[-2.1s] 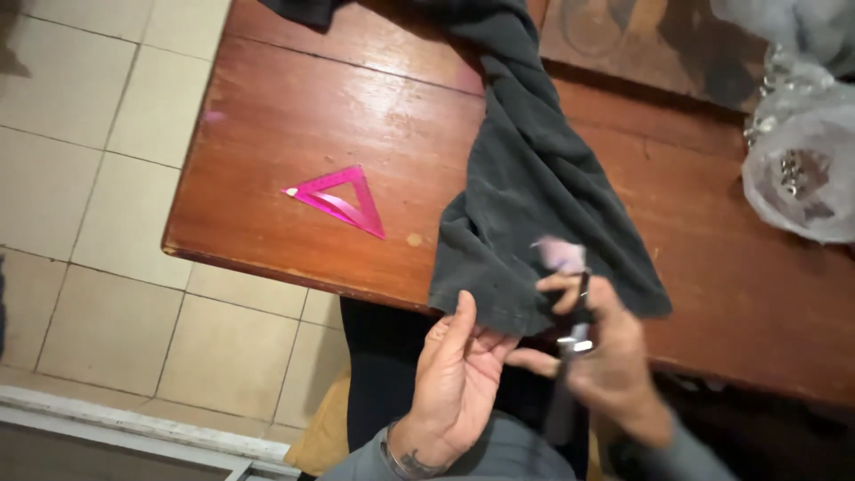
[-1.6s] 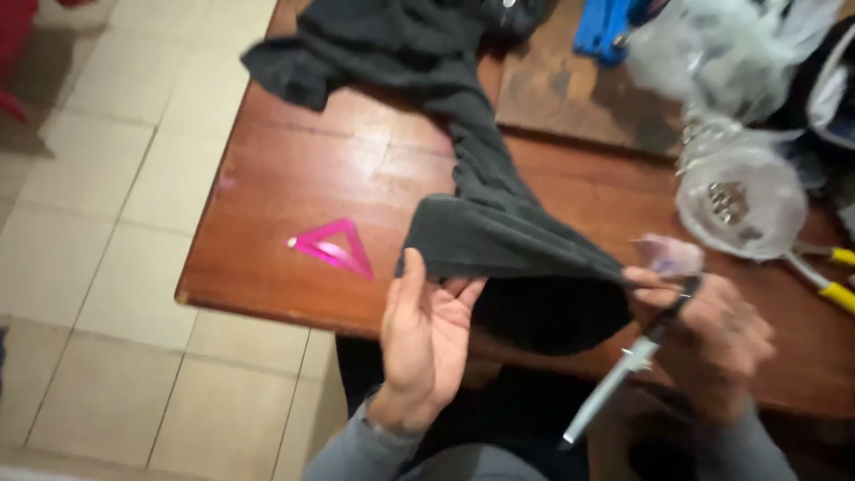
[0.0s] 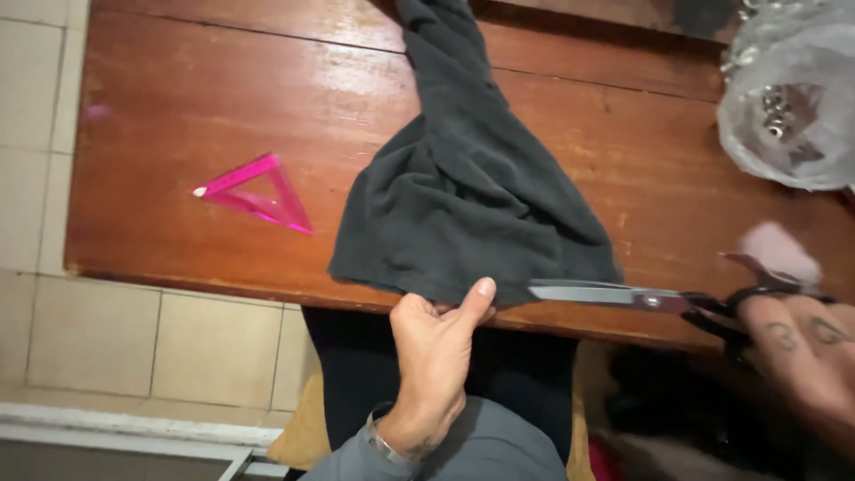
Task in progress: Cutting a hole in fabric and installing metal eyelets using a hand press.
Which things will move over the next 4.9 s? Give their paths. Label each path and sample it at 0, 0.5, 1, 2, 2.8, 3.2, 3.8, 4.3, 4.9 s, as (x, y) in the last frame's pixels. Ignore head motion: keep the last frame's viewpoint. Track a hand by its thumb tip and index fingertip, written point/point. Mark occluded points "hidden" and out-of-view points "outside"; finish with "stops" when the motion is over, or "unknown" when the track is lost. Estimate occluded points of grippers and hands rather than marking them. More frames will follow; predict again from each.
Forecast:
large black-handled scissors: hidden hidden (622, 287) (604, 295) (654, 277) (596, 293) (578, 293) (576, 292) (568, 293)
left hand: (487, 282)/(482, 277) (489, 290)/(471, 267) (493, 288)/(473, 271) (494, 292)/(478, 279) (450, 287)/(459, 308) (450, 293)/(467, 296) (452, 292)/(471, 303) (453, 292)/(467, 310) (454, 291)/(469, 303)

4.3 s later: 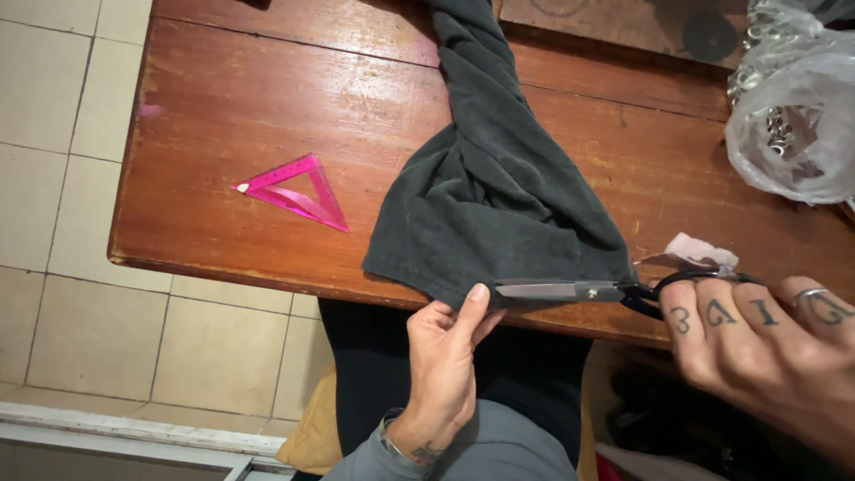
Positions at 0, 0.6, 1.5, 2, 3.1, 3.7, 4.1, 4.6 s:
large black-handled scissors: (597, 291) (591, 291) (598, 280) (584, 282) (585, 286) (618, 253) (599, 267) (581, 273)
left hand: (477, 288)/(489, 306) (477, 288)/(491, 300) (425, 278)/(444, 274) (454, 287)/(468, 283) (469, 289)/(475, 311) (409, 271)/(432, 259) (438, 277)/(438, 263) (440, 278)/(454, 277)
right hand: (695, 318)/(675, 291) (677, 308)/(657, 309) (683, 295)/(687, 280) (666, 303)/(667, 261) (688, 312)/(660, 278) (698, 289)/(708, 269) (683, 294)/(684, 264) (676, 294)/(673, 265)

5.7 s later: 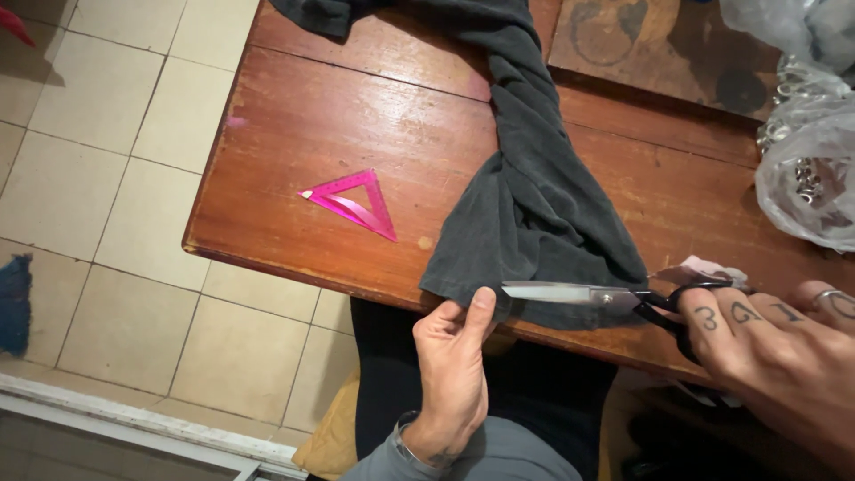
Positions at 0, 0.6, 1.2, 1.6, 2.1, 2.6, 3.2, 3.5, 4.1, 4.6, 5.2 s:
dark gray garment: (538, 180) (533, 173) (522, 170) (529, 178) (541, 178) (535, 177) (537, 179) (536, 179) (531, 175) stops
large black-handled scissors: (609, 298) (602, 301) (602, 284) (603, 301) (624, 303) (605, 298) (595, 297) (590, 298) (596, 277) (598, 295) (596, 284)
left hand: (485, 293)/(500, 299) (490, 299)/(478, 344) (475, 293)/(477, 325) (464, 292)/(479, 296) (454, 280)/(463, 266) (471, 291)/(478, 289) (483, 297)/(488, 308) (484, 300)/(495, 290) (478, 296)/(489, 289) (477, 294)/(490, 293) (475, 295)/(486, 287)
right hand: (698, 320)/(708, 306) (691, 335)/(685, 304) (707, 322)/(685, 298) (683, 324)/(692, 306) (701, 343)/(703, 311) (677, 323)/(709, 319) (695, 330)/(676, 291) (688, 331)/(666, 308) (704, 306)/(674, 292) (693, 329)/(673, 295) (686, 308)/(678, 297)

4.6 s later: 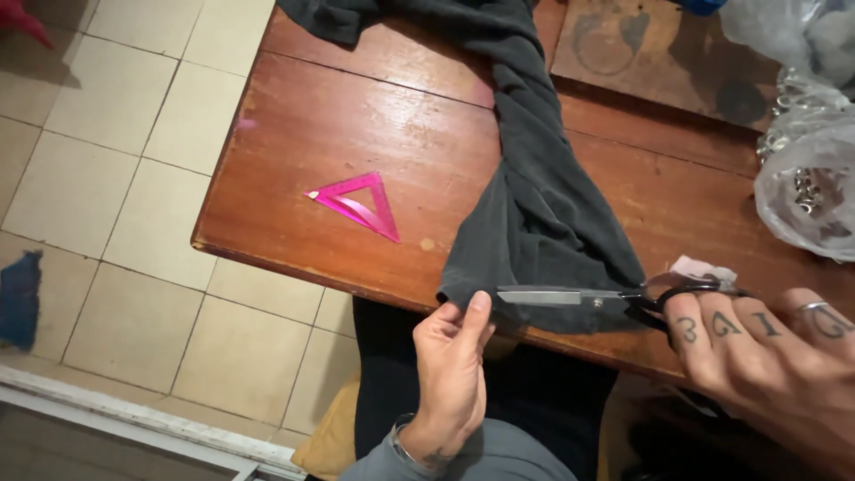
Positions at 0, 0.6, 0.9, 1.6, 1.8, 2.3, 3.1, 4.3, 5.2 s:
dark gray garment: (540, 180) (533, 180) (537, 180) (509, 159) (521, 144) (546, 155) (531, 187) (534, 189) (540, 194)
large black-handled scissors: (601, 299) (599, 289) (615, 309) (666, 359) (582, 361) (692, 429) (736, 383) (732, 356) (663, 350)
left hand: (480, 297)/(494, 296) (479, 298)/(490, 290) (487, 299)/(471, 264) (470, 272)/(469, 234) (512, 288)/(505, 251) (479, 260)/(477, 221) (475, 296)/(495, 290) (532, 312)/(498, 300) (535, 316)/(497, 269)
right hand: (695, 334)/(675, 300) (688, 313)/(680, 302) (661, 331)/(655, 301) (630, 337)/(643, 333) (540, 329)/(594, 317) (669, 340)/(702, 361) (705, 374)/(743, 354) (694, 381)/(728, 363) (729, 412)/(741, 369)

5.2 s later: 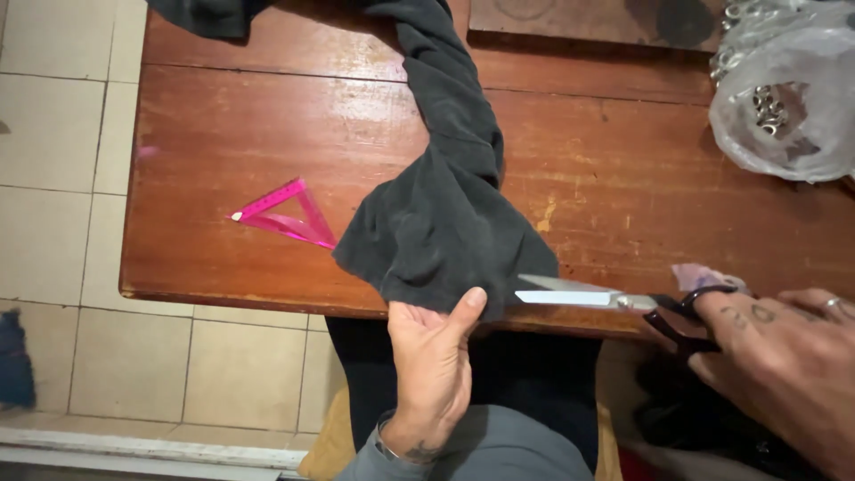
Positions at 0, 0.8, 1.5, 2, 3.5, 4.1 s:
dark gray garment: (464, 163) (457, 158) (444, 159) (451, 157) stops
large black-handled scissors: (625, 301) (610, 295) (613, 315) (542, 340) (594, 282) (578, 294)
left hand: (478, 294)/(437, 251) (477, 293)/(408, 244) (478, 299)/(425, 248) (455, 300)/(435, 274) (458, 299)/(424, 268) (465, 303)/(432, 273)
right hand: (696, 354)/(703, 307) (692, 319)/(701, 306) (606, 320)/(614, 270) (538, 294)/(562, 292) (675, 289)/(692, 267) (682, 303)/(659, 309)

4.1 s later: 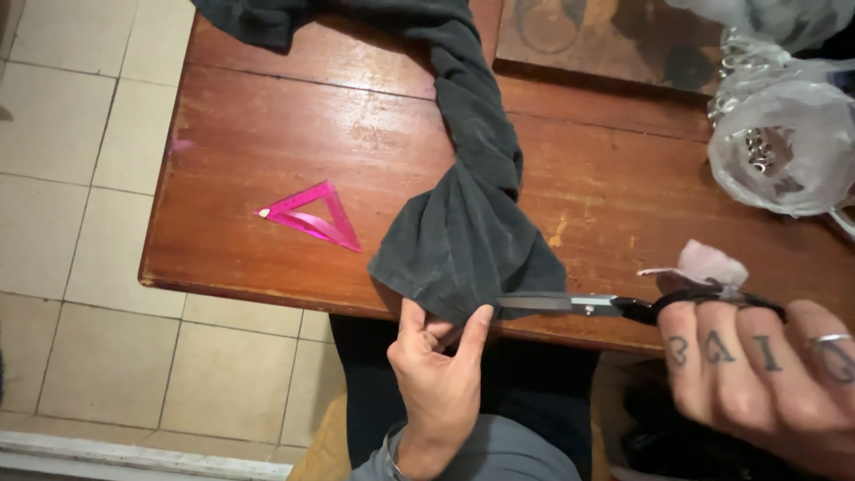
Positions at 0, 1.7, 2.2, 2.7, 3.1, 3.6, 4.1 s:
large black-handled scissors: (596, 306) hidden hidden (608, 287) (604, 288) (598, 289) (597, 291)
left hand: (485, 310)/(454, 280) (425, 290)/(457, 280) (439, 293)/(454, 295) (459, 300)/(468, 287) (458, 299)/(470, 288) (459, 301)/(474, 295) (466, 301)/(482, 297)

